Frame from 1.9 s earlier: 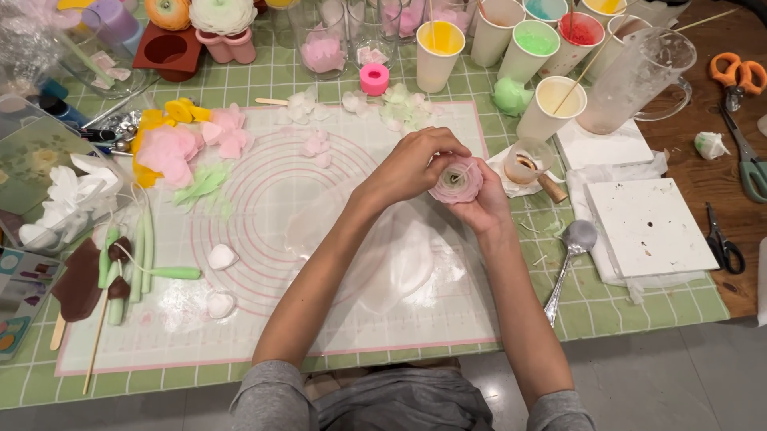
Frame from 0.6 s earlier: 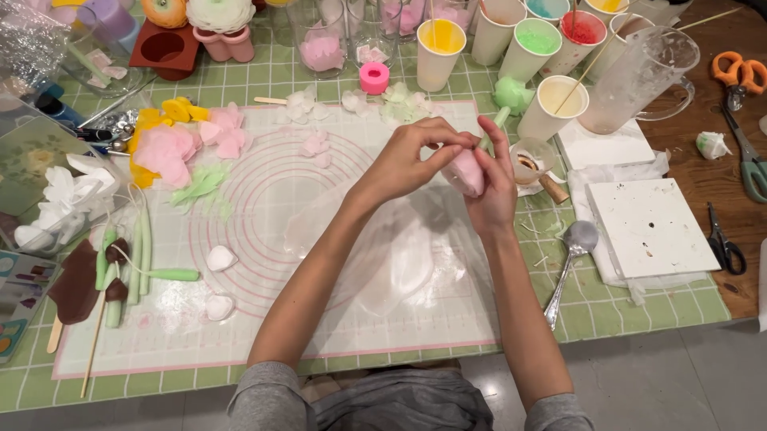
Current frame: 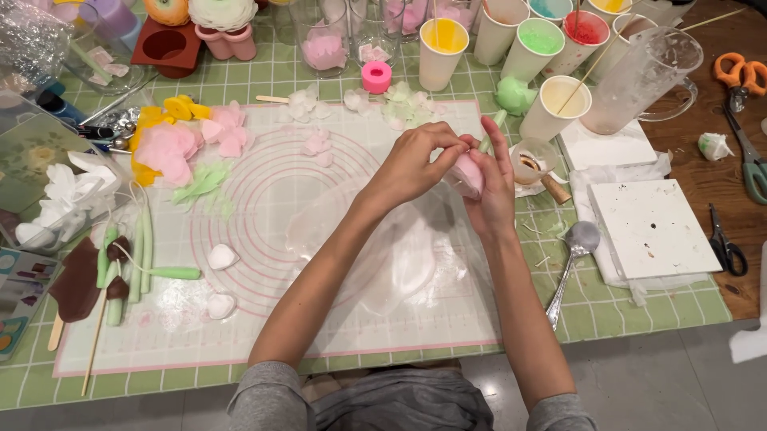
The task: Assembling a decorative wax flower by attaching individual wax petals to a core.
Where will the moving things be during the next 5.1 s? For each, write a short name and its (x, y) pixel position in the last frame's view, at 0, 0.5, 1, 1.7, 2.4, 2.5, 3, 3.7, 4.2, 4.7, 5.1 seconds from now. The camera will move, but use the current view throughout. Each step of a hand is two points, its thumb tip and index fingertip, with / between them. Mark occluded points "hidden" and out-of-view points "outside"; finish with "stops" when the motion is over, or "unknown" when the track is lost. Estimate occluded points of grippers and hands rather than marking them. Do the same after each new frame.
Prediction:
pink layered wax flower: (465, 175) (463, 179) (452, 168) (457, 169) (469, 172) (471, 170) (455, 163) (443, 165) (449, 166) (450, 180) (450, 183)
thin pink wax petal: hidden hidden hidden hidden hidden (143, 119) (514, 91) hidden hidden (470, 144) (466, 160)
left hand: (459, 150)/(467, 147) (464, 158)/(469, 155) (446, 142)/(447, 144) (136, 96)/(139, 92) (146, 127)/(138, 123) (147, 111)/(137, 109) (523, 97)/(523, 84) (534, 143)/(543, 142) (541, 126)/(544, 122) (464, 132)/(464, 127) (457, 154)/(463, 152)
right hand: (477, 153)/(486, 119) (477, 153)/(479, 123) (478, 152)/(458, 129) (476, 150)/(460, 136) (482, 149)/(467, 128) (483, 149)/(468, 125) (479, 157)/(457, 141) (477, 157)/(457, 142) (472, 156)/(454, 146) (475, 157)/(452, 143) (472, 155)/(443, 149)

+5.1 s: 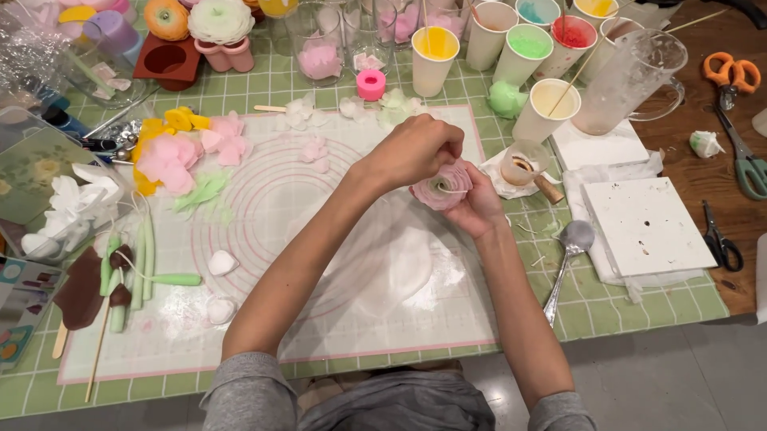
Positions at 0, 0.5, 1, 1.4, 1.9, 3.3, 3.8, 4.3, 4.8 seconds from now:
pink layered wax flower: (441, 186) (445, 186) (445, 184) (447, 180) (448, 177) (455, 171) (440, 176) (439, 183) (434, 165)
thin pink wax petal: hidden hidden hidden hidden hidden hidden (228, 72) (532, 117) (520, 108)
left hand: (444, 156)/(450, 155) (444, 158)/(453, 158) (444, 158)/(452, 156) (446, 145)/(455, 141) (445, 142)/(453, 139) (155, 140)/(143, 135) (214, 68)/(214, 59) (520, 113)/(537, 98) (544, 146)/(544, 146)
right hand: (461, 158)/(433, 153) (461, 159)/(434, 155) (458, 160)/(437, 154) (461, 157)/(441, 151) (465, 157)/(446, 145) (461, 147)/(447, 135) (455, 155)/(438, 142) (451, 160)/(429, 152) (465, 155)/(436, 142)

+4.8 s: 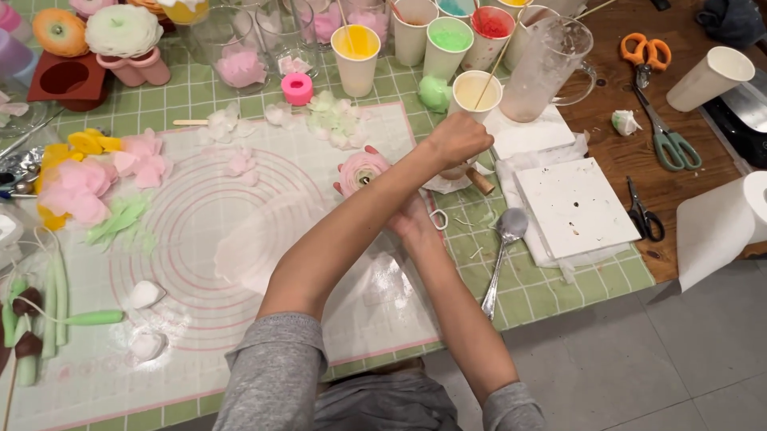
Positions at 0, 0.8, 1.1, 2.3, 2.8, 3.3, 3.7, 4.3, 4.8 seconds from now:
pink layered wax flower: (363, 175) (377, 184) (377, 187) (382, 190) (373, 191) (372, 193) (366, 190) stops
thin pink wax petal: (436, 112) (413, 100) (381, 142) (381, 175) (376, 172) hidden hidden hidden hidden
left hand: (474, 143)/(474, 143) (404, 96)/(418, 84) (379, 127)/(400, 112) (370, 178)/(401, 146) (366, 174)/(376, 147) (358, 178)/(376, 149) (347, 159)/(362, 141) (348, 153)/(359, 153) (356, 141)/(370, 140)
right hand: (391, 162)/(363, 151) (392, 162)/(374, 140) (394, 157)/(375, 145) (394, 160)/(373, 157) (381, 166)/(371, 136) (382, 167)/(382, 134) (386, 161)/(390, 119) (384, 167)/(387, 124) (385, 166)/(376, 133)

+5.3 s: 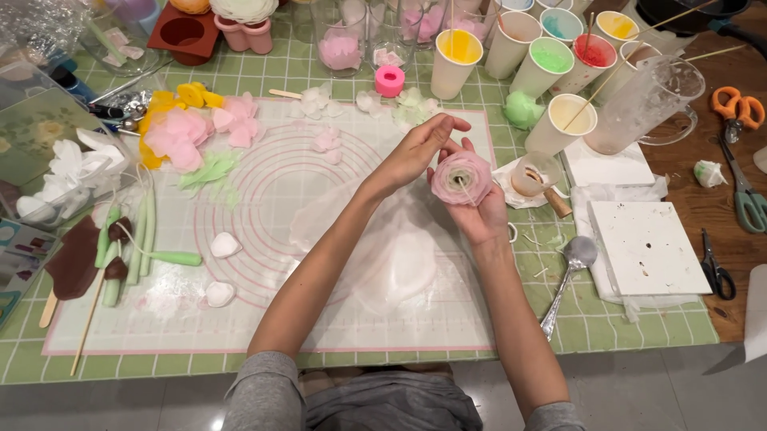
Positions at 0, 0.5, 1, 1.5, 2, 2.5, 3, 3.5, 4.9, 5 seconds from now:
thin pink wax petal: hidden hidden hidden (355, 75) hidden hidden hidden (483, 140) (483, 171) (483, 171)
left hand: (451, 122)/(468, 134) (251, 81)/(247, 72) (178, 118)/(167, 111) (352, 78)/(346, 53) (557, 149)/(561, 143) (538, 155)/(545, 155) (534, 147)/(538, 144) (473, 131)/(474, 127) (472, 169)/(476, 163) (473, 171)/(476, 165)
right hand: (477, 165)/(465, 138) (475, 158)/(451, 146) (473, 160)/(450, 144) (474, 160)/(451, 140) (486, 159)/(454, 141) (482, 168)/(451, 151) (479, 162)/(458, 142) (487, 160)/(468, 140) stops

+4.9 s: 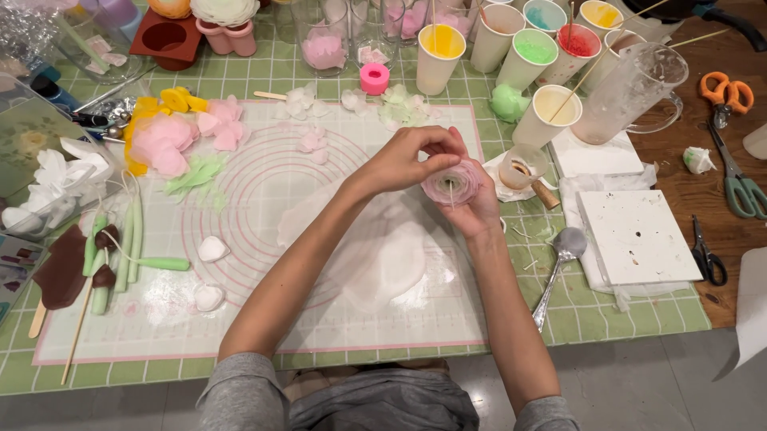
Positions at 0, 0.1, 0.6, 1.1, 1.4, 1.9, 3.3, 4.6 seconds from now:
left hand: (455, 163)/(458, 157) (455, 165)/(458, 159) (456, 158)/(458, 150) (444, 144)/(460, 159) (444, 144)/(461, 149) (453, 152)/(456, 152) stops
right hand: (466, 155)/(451, 128) (466, 156)/(450, 129) (463, 159)/(442, 149) (466, 158)/(448, 142) (468, 157)/(452, 143) (466, 158)/(450, 142) (455, 160)/(434, 148) (452, 160)/(429, 150)

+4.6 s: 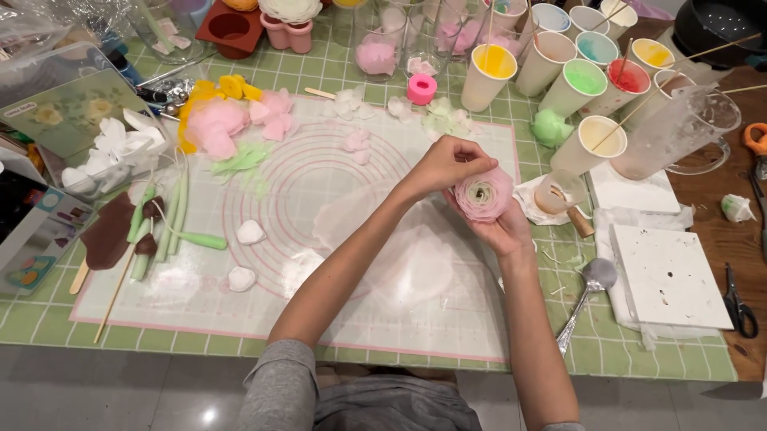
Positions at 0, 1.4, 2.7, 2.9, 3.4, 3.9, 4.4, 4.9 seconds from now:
pink layered wax flower: (482, 193) (500, 192) (465, 178) (463, 178) (486, 187) (487, 186) (488, 191) (487, 193)
thin pink wax petal: hidden (216, 135) hidden hidden (569, 147) (511, 170) (510, 176) (508, 177)
left hand: (493, 165)/(490, 170) (205, 137)/(199, 126) (560, 175)/(566, 173) (560, 178)/(567, 177) (572, 135)/(576, 130) (503, 154)/(512, 155) (502, 164)/(512, 166) (502, 166)/(511, 168)
right hand: (492, 176)/(470, 165) (511, 175)/(490, 167) (499, 188)/(484, 185) (502, 189)/(486, 184) (504, 178)/(486, 163) (502, 174)/(481, 158) (509, 170)/(489, 158) (508, 171)/(487, 161)

